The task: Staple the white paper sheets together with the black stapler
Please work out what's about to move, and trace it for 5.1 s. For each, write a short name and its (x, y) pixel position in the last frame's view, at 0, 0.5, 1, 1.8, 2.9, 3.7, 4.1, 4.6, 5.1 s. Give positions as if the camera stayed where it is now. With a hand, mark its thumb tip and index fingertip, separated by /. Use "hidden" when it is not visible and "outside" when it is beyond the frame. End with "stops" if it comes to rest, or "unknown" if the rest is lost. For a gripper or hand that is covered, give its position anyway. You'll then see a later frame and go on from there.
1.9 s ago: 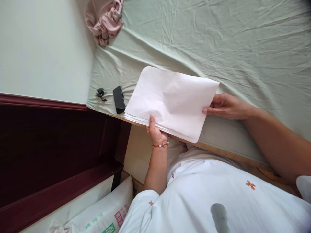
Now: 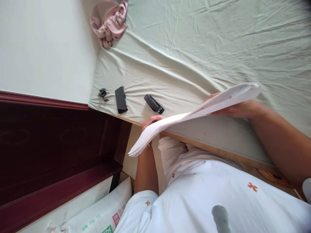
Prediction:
stack of white paper sheets: (192, 115) (184, 92) (182, 101) (206, 127) (198, 118) (198, 118) (199, 117) (200, 117) (199, 95)
black stapler: (154, 104) (154, 104) (154, 104) (154, 104) (154, 104) (152, 103) (152, 103) (153, 103) (147, 96)
right hand: (208, 117)/(204, 108) (202, 111)/(202, 103) (205, 103)/(204, 93) (203, 105)/(201, 100) (200, 94)/(204, 98) (199, 92)/(204, 96) (198, 92)/(205, 97) (198, 92)/(204, 97) (214, 74)/(219, 82)

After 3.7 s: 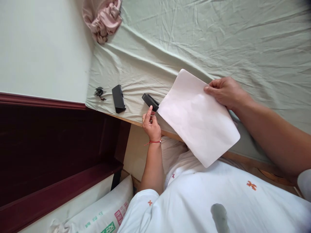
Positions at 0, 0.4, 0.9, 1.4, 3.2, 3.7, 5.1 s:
stack of white paper sheets: (198, 117) (199, 117) (201, 117) (200, 94) (192, 110) stops
black stapler: (151, 102) (151, 103) (152, 102) (146, 96) stops
left hand: (153, 115)/(152, 106) (154, 117)/(154, 106) (156, 119)/(149, 106) (156, 117)/(155, 115) (152, 112)/(157, 113) (158, 113)/(160, 112) (159, 114)/(161, 115)
right hand: (200, 91)/(205, 95) (199, 90)/(206, 96) (199, 91)/(205, 95) (216, 71)/(222, 80) (203, 98)/(203, 97) (203, 94)/(210, 91) (203, 89)/(211, 91)

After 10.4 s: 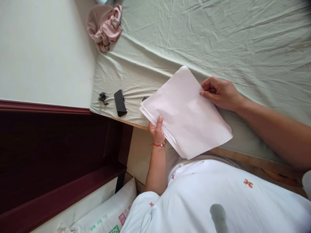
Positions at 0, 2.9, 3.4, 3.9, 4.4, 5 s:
stack of white paper sheets: (186, 113) (195, 102) (191, 93) (183, 106) (201, 127) (204, 121)
left hand: (162, 115)/(159, 113) (160, 126)/(152, 120) (163, 121)/(159, 119) (157, 119)/(160, 120) (168, 127)/(166, 131) (166, 122)/(159, 119)
right hand: (197, 95)/(201, 91) (209, 108)/(210, 98) (206, 106)/(202, 96) (206, 94)/(206, 69) (196, 107)/(194, 100) (196, 96)/(213, 101)

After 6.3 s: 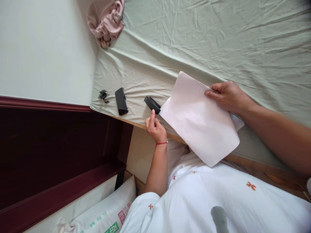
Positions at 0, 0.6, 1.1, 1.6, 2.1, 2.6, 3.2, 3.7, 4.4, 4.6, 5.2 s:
stack of white paper sheets: (200, 119) (197, 104) (193, 108) (183, 111) (184, 114) (188, 115) (183, 111) (186, 112) (176, 108) (170, 105) (176, 98)
left hand: (154, 118)/(153, 110) (158, 119)/(152, 109) (154, 125)/(168, 123) (163, 116)/(164, 115) (159, 117)/(162, 118) (158, 117)/(161, 119) (165, 118)/(165, 119) (164, 119)/(165, 118) (162, 117)/(160, 115) (158, 116)/(158, 115) (153, 121)/(149, 115)
right hand: (198, 93)/(208, 100) (205, 83)/(212, 91) (205, 87)/(210, 92) (199, 108)/(207, 107) (201, 108)/(211, 113) (200, 109)/(209, 113) (201, 109)/(214, 112) (204, 110)/(210, 113) (206, 114)/(206, 113) (209, 133)/(200, 121) (203, 111)/(206, 110)

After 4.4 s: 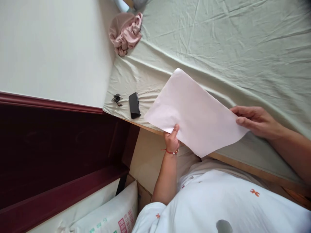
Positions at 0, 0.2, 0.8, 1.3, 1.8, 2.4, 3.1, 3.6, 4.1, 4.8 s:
stack of white paper sheets: (193, 115) (188, 111) (194, 106) (200, 116) (202, 122) (213, 122) (219, 134) (217, 126) (217, 124) (219, 123)
left hand: (178, 123)/(174, 121) (174, 122)/(172, 121) (169, 127)/(163, 120) (168, 126)/(163, 120) (175, 131)/(173, 128) (181, 125)/(181, 126) (186, 130)/(183, 130) (175, 122)/(167, 120) (169, 123)/(165, 119) (169, 126)/(169, 114)
right hand: (229, 123)/(225, 121) (231, 143)/(219, 130) (224, 120)/(225, 118) (236, 115)/(232, 117) (223, 121)/(222, 113) (236, 94)/(245, 62) (216, 113)/(231, 115) (218, 105)/(232, 109) (222, 102)/(231, 107) (223, 102)/(232, 107)

